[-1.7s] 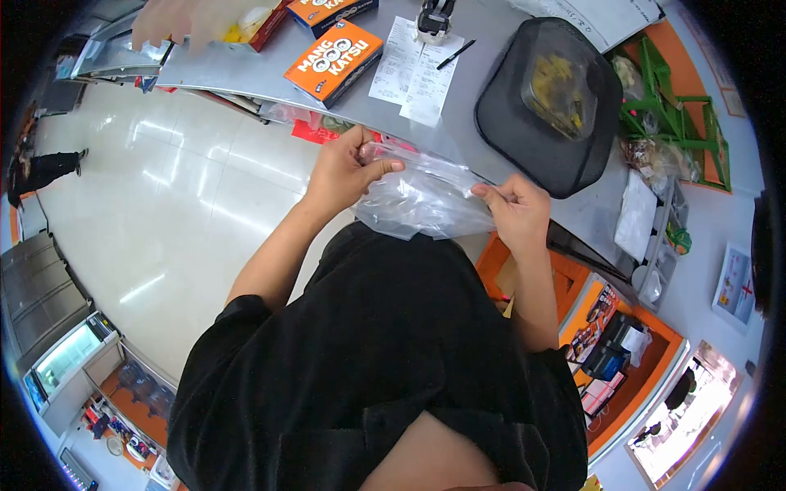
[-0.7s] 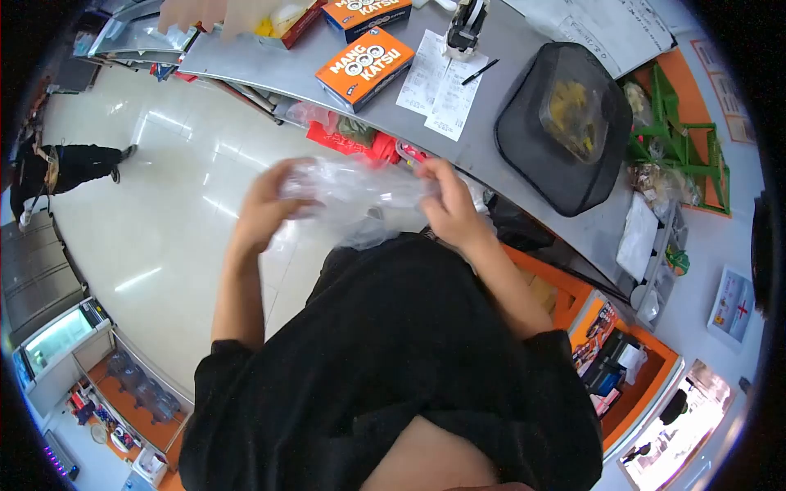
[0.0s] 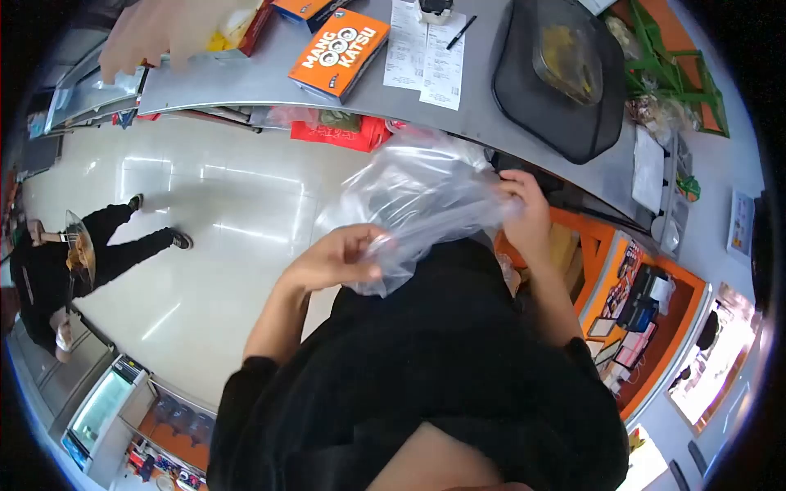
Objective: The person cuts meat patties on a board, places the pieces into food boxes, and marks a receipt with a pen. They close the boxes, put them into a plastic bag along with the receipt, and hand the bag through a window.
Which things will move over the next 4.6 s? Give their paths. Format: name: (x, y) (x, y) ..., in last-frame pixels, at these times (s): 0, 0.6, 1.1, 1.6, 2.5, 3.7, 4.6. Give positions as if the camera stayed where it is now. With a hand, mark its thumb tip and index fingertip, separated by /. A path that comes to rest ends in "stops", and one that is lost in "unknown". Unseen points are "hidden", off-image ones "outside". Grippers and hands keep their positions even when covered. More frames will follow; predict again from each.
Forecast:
clear plastic bag: (418, 203) (560, 216) (627, 171) (639, 174) (637, 169) (638, 163) (644, 171)
wrapped plastic cutlery: hidden hidden hidden hidden (667, 228) (673, 204) hidden
left hand: (379, 264)/(387, 246) (497, 159)/(497, 139) (604, 168)/(610, 148) (629, 167)/(623, 151) (624, 168)/(624, 137) (631, 164)/(630, 133) (637, 168)/(630, 138)
right hand: (501, 205)/(497, 180) (629, 291)/(620, 267) (634, 203)/(647, 172) (653, 197)/(657, 179) (671, 232)/(671, 229) (672, 208)/(673, 202) (714, 247)/(715, 249)

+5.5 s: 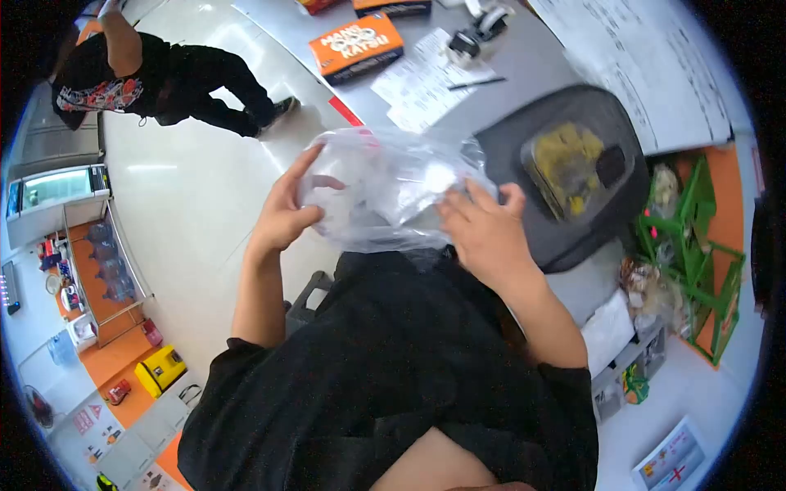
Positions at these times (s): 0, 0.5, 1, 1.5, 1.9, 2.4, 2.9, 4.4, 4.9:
clear plastic bag: (393, 190) (207, 108) (292, 39) (284, 40) (295, 28) (302, 51) (297, 34) (300, 4) (311, 12)
orange and blue Mang Katsu box: (356, 48) (336, 47) outside (293, 30) (286, 19) (286, 19) (286, 19) (286, 19) hidden
orange and blue Mang Katsu box: (393, 5) (393, 5) (393, 5) (393, 5) outside outside (316, 31) (303, 10) (338, 27)
left hand: (318, 218)/(323, 145) (177, 137)/(194, 91) (251, 61)/(268, 27) (243, 65)/(248, 24) (254, 55)/(253, 21) (261, 57)/(251, 51) (245, 36)/(249, 28) (246, 19)/(247, 6) outside
right hand: (451, 225)/(447, 206) (347, 62)/(316, 30) outside (308, 66)/(299, 22) (398, 3)/outside (302, 8)/outside (333, 48)/(326, 6) outside (305, 41)/(294, 27)

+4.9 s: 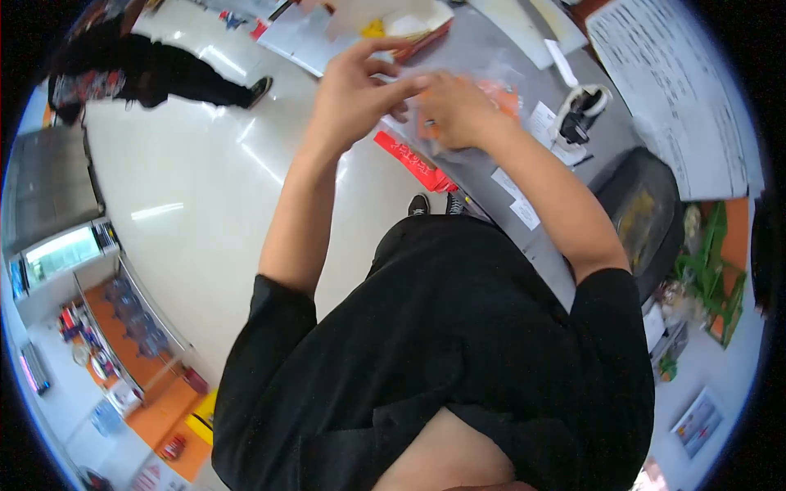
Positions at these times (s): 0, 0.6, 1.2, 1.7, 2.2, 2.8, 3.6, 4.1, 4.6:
clear plastic bag: (473, 110) (437, 95) (461, 91) (464, 107) (478, 101) (502, 103) (493, 119) (495, 125) (502, 116)
orange and blue Mang Katsu box: (473, 113) (452, 104) (458, 104) (461, 114) (473, 110) (495, 108) (503, 116) (502, 134) (517, 129)
left hand: (421, 79)/(409, 50) (340, 53)/(329, 41) (394, 107)/(398, 106) (409, 151)/(409, 134) (377, 132)/(378, 88) (438, 81)/(455, 57) (467, 172)/(483, 104) (475, 128)/(486, 106) (503, 134)/(496, 91)
right hand: (436, 128)/(415, 102) (444, 133)/(422, 100) (437, 130)/(421, 98) (466, 132)/(458, 72) (553, 109)/(561, 91) (587, 71)/(577, 70) (425, 89)/(425, 71) (474, 52)/(468, 44) (560, 80)/(560, 70)

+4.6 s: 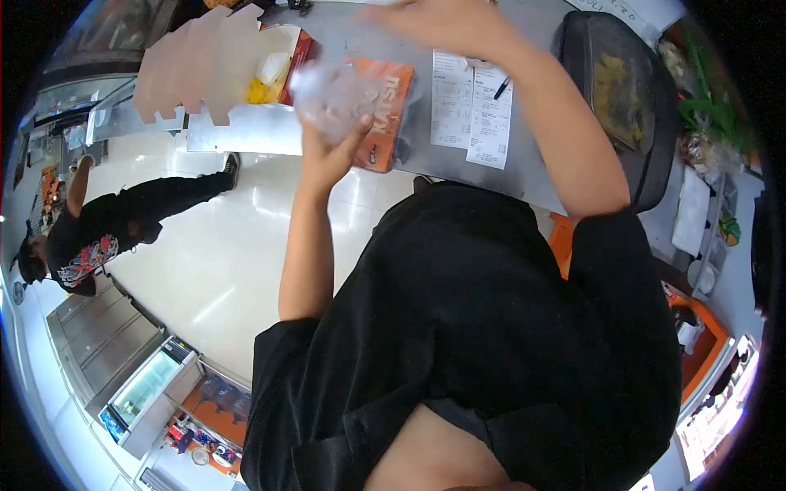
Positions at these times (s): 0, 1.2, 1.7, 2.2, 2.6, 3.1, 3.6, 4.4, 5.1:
clear plastic bag: (356, 108) (296, 112) (296, 112) (296, 112) (296, 112) (296, 112) (296, 112) (322, 120) (302, 113)
orange and blue Mang Katsu box: (375, 110) (337, 101) stops
long white printed receipt: (490, 119) (494, 113) (492, 142) (458, 98) (448, 91) (449, 87) (444, 68) (289, 159) (219, 172)
left hand: (375, 119)/(343, 86) (231, 230)/(212, 189) (468, 107)/(485, 97) (395, 50)/(440, 53) (382, 46)/(429, 49) (379, 39)/(424, 46) (405, 40)/(431, 49) (243, 200)/(219, 188) (240, 180)/(215, 164)
right hand: (375, 30)/(380, 16) (499, 121)/(516, 103) (504, 168)/(504, 100) (487, 157)/(480, 103) (484, 150)/(474, 100) (484, 148)/(472, 99) (480, 124)/(471, 82) (269, 143)/(277, 145) (254, 156)/(225, 168)

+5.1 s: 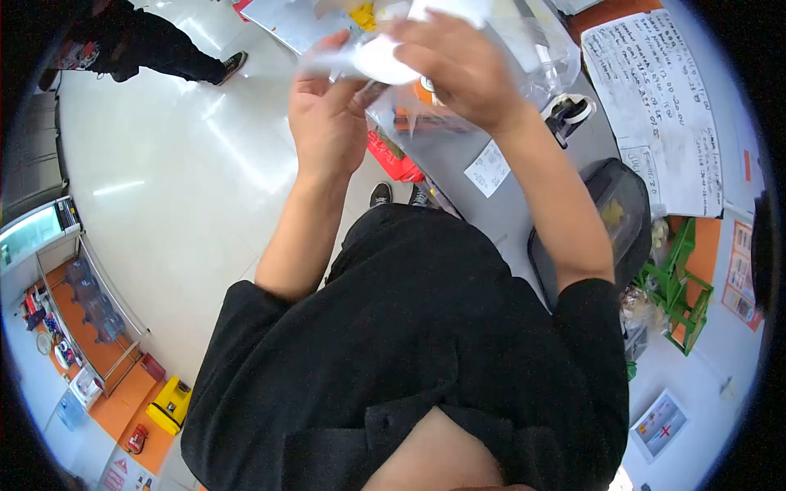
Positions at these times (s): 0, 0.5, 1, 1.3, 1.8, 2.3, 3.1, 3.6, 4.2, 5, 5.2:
clear plastic bag: (461, 80) (449, 99) (459, 93) (471, 87) (467, 93) (465, 91) (468, 92) (479, 92) (479, 85) (453, 105) (459, 98)
orange and blue Mang Katsu box: (430, 98) (430, 98) (430, 98) (430, 98) (430, 98) (430, 98) (430, 98) (430, 98) (430, 98) (442, 106) (448, 102)
long white printed receipt: (399, 52) (431, 75) (434, 89) (438, 86) (437, 82) (435, 83) (455, 83) (458, 87) (465, 85) hidden hidden
left hand: (363, 73)/(345, 37) (388, 91)/(366, 50) (377, 112)/(366, 77) (394, 111)/(384, 77) (405, 103)/(414, 73) (376, 74)/(352, 41) (395, 78)/(375, 42) (447, 122)/(444, 100) (407, 76)/(407, 36) (490, 97)/(482, 61) (471, 93)/(465, 65)
right hand: (413, 71)/(395, 54) (444, 73)/(445, 51) (484, 109)/(466, 82) (494, 103)/(470, 75) (483, 110)/(470, 78) (482, 106)/(469, 77) (546, 91)/(570, 78) (545, 91)/(559, 95) (564, 72)/(558, 66) (450, 44)/(442, 14) (471, 26)/(474, 8)

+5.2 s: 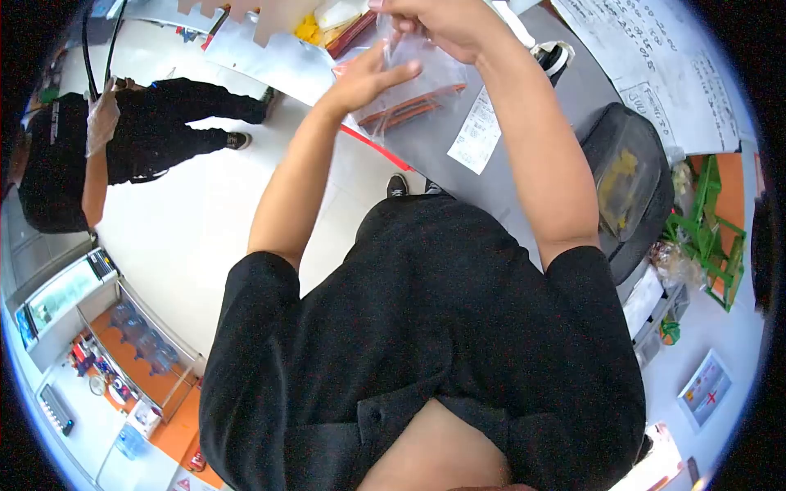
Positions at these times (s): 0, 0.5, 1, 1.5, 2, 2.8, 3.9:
clear plastic bag: (405, 83) (388, 88) (399, 73) (476, 89) (551, 240) (535, 249) (545, 240)
orange and blue Mang Katsu box: (411, 114) (391, 117) (429, 105) (520, 154) (598, 265) (544, 271) (556, 261)
orange and blue Mang Katsu box: (405, 88) (385, 96) (409, 79) (478, 83) (565, 242) (536, 245) (545, 237)
long white printed receipt: hidden hidden (401, 72) (456, 138) (525, 253) (535, 232) (541, 228)
left hand: (412, 76)/(403, 47) (416, 115)/(408, 35) (408, 34)/(424, 39) outside (630, 237)/(629, 202) (546, 225)/(524, 230) (552, 231)/(541, 220)
right hand: (374, 11)/outside (339, 18)/outside (507, 69)/(533, 38) (465, 148)/(529, 171) (556, 223)/(554, 179) (670, 260)/(669, 250) (718, 228)/(720, 222)

